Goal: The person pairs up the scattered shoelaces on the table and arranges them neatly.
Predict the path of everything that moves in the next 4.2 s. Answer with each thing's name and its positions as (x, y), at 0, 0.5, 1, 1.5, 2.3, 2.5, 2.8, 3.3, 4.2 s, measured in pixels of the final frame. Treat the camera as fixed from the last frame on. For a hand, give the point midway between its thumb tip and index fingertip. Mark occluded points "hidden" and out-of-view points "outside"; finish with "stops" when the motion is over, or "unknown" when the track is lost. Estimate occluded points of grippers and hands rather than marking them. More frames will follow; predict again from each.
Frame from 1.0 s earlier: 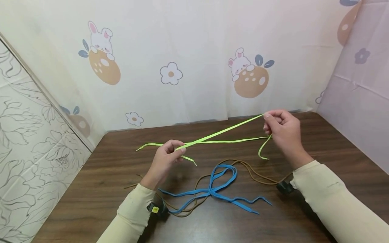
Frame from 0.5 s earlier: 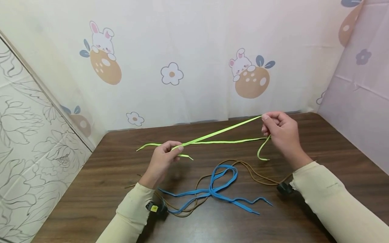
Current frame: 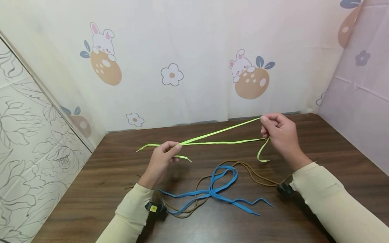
neon green flat shoelace: (221, 131) (219, 131) (218, 134) (217, 134) (217, 134) (216, 133) (216, 134) stops
left hand: (186, 147) (183, 145) (177, 147) (174, 144) (169, 145) (168, 144) (166, 144) (163, 146) (159, 147)
right hand: (269, 119) (267, 121) (269, 120) (271, 119) (274, 119) (275, 120) (275, 120) (278, 121) (280, 122)

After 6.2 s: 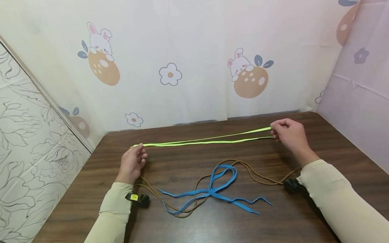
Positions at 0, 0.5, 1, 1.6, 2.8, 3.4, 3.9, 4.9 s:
right hand: (280, 125) (280, 126) (278, 127) (277, 128) (278, 130) (278, 134) stops

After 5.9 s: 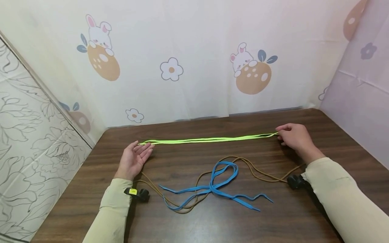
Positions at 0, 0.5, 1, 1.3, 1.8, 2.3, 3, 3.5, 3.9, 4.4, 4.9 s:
left hand: (145, 143) (145, 142) (146, 142) (148, 142) (152, 141) (159, 142) (165, 143) (171, 142) (177, 143) (181, 145) (186, 146)
right hand: (285, 130) (289, 124) (291, 124) (291, 124) (292, 123) (280, 124) (262, 130) (249, 145) (244, 159) (242, 168) (244, 167)

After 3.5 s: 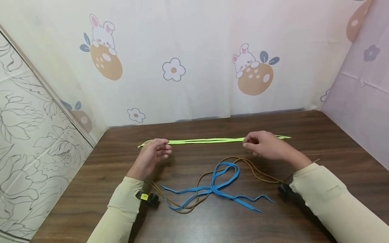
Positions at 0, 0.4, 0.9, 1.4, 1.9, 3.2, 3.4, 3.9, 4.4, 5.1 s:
blue flat shoelace: (230, 164) (230, 164) (230, 164) (230, 164) (226, 156) (225, 151) (225, 151) (226, 151) (226, 149) (229, 148)
left hand: (172, 142) (178, 143) (183, 145) (187, 146) (198, 152) (221, 175) (221, 178) (221, 183) (213, 180) (203, 175)
right hand: (250, 146) (246, 160) (244, 168) (245, 167) (237, 161) (234, 155) (234, 155) (236, 152) (237, 150) (241, 144)

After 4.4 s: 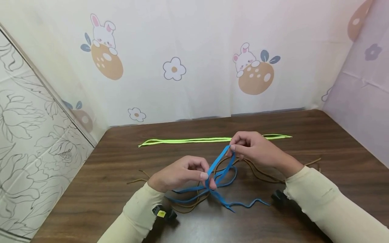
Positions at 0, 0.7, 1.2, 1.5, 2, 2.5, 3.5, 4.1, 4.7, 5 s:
blue flat shoelace: (227, 148) (230, 148) (229, 146) (226, 143) (223, 136) (221, 135) (213, 134) (211, 133) stops
left hand: (214, 179) (203, 174) (192, 165) (187, 161) (176, 142) (168, 137) (156, 136) stops
right hand: (237, 149) (242, 144) (246, 141) (246, 140) (247, 139) (248, 138) (251, 135) (257, 131) (263, 130) (269, 127)

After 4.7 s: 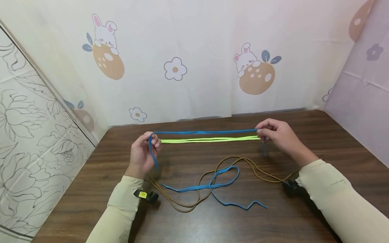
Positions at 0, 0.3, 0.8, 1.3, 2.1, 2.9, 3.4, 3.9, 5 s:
left hand: (156, 136) (157, 136) (157, 135) (161, 138) (156, 136) (151, 136) (149, 137) (149, 138) (147, 140)
right hand: (264, 130) (269, 127) (275, 126) (281, 125) (285, 124) (288, 123) (288, 125) (286, 126) (284, 130)

